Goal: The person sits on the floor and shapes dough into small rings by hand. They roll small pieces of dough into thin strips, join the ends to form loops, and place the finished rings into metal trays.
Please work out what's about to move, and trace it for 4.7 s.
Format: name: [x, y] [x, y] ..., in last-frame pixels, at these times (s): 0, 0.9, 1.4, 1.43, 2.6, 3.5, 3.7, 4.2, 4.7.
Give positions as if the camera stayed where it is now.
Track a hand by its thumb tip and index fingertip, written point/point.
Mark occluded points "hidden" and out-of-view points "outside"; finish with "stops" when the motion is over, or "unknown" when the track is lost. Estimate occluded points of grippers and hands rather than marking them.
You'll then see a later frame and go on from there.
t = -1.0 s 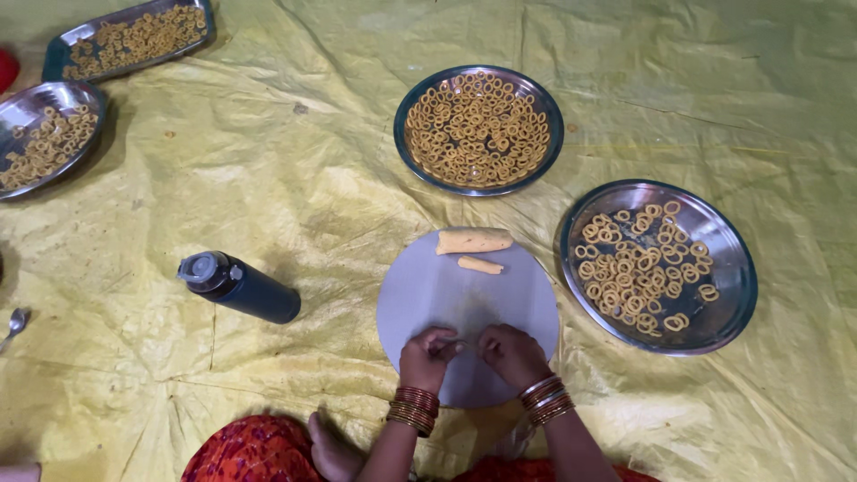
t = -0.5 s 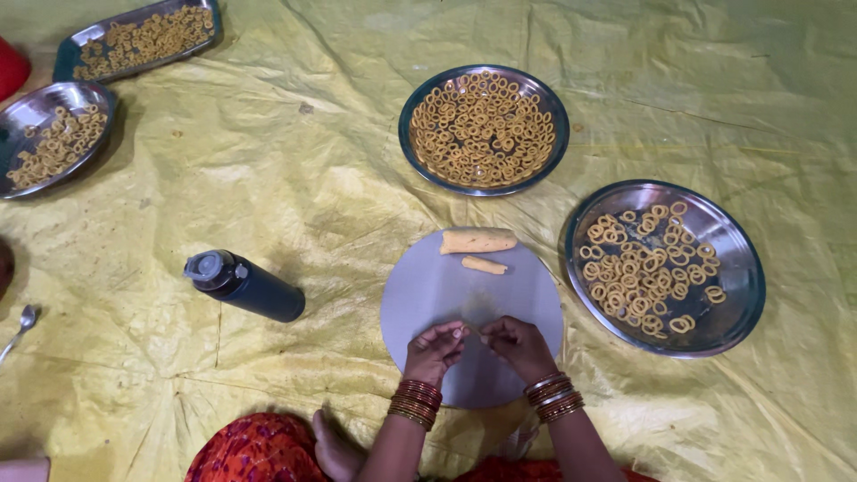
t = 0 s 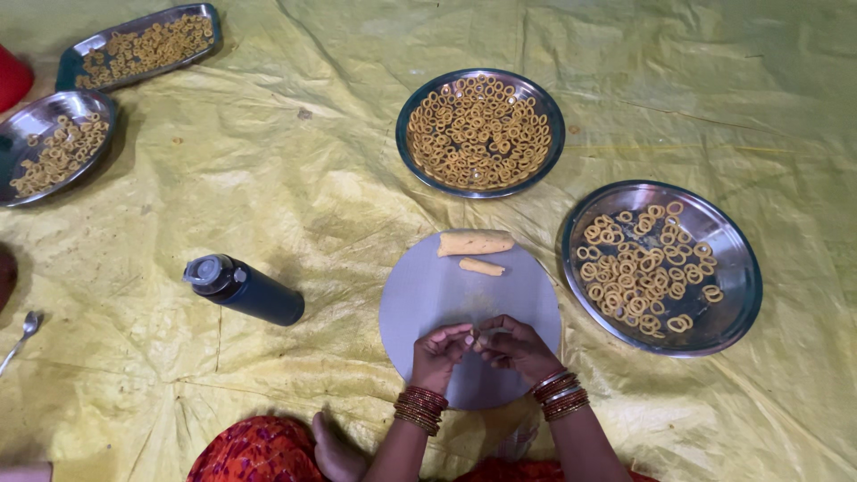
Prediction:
thin dough strip: [473, 336] [472, 336] [473, 338] [474, 338] [528, 293] hidden hidden hidden hidden
small dough log: [482, 266] [482, 266] [482, 266] [482, 266] [482, 266] [482, 266] [482, 266] [507, 317] hidden
left hand: [470, 340]/[470, 327] [470, 339]/[469, 323] [472, 345]/[465, 320] [472, 345]/[465, 320] [463, 340]/[462, 323] [482, 372]/[461, 318] [467, 384]/[432, 321] [455, 415]/[439, 320] [445, 415]/[441, 319]
right hand: [487, 338]/[483, 331] [492, 330]/[486, 335] [490, 327]/[479, 330] [490, 327]/[479, 329] [544, 304]/[537, 293] [586, 295]/[579, 284] [564, 297]/[554, 284] [510, 327]/[508, 302] [481, 303]/[524, 270]

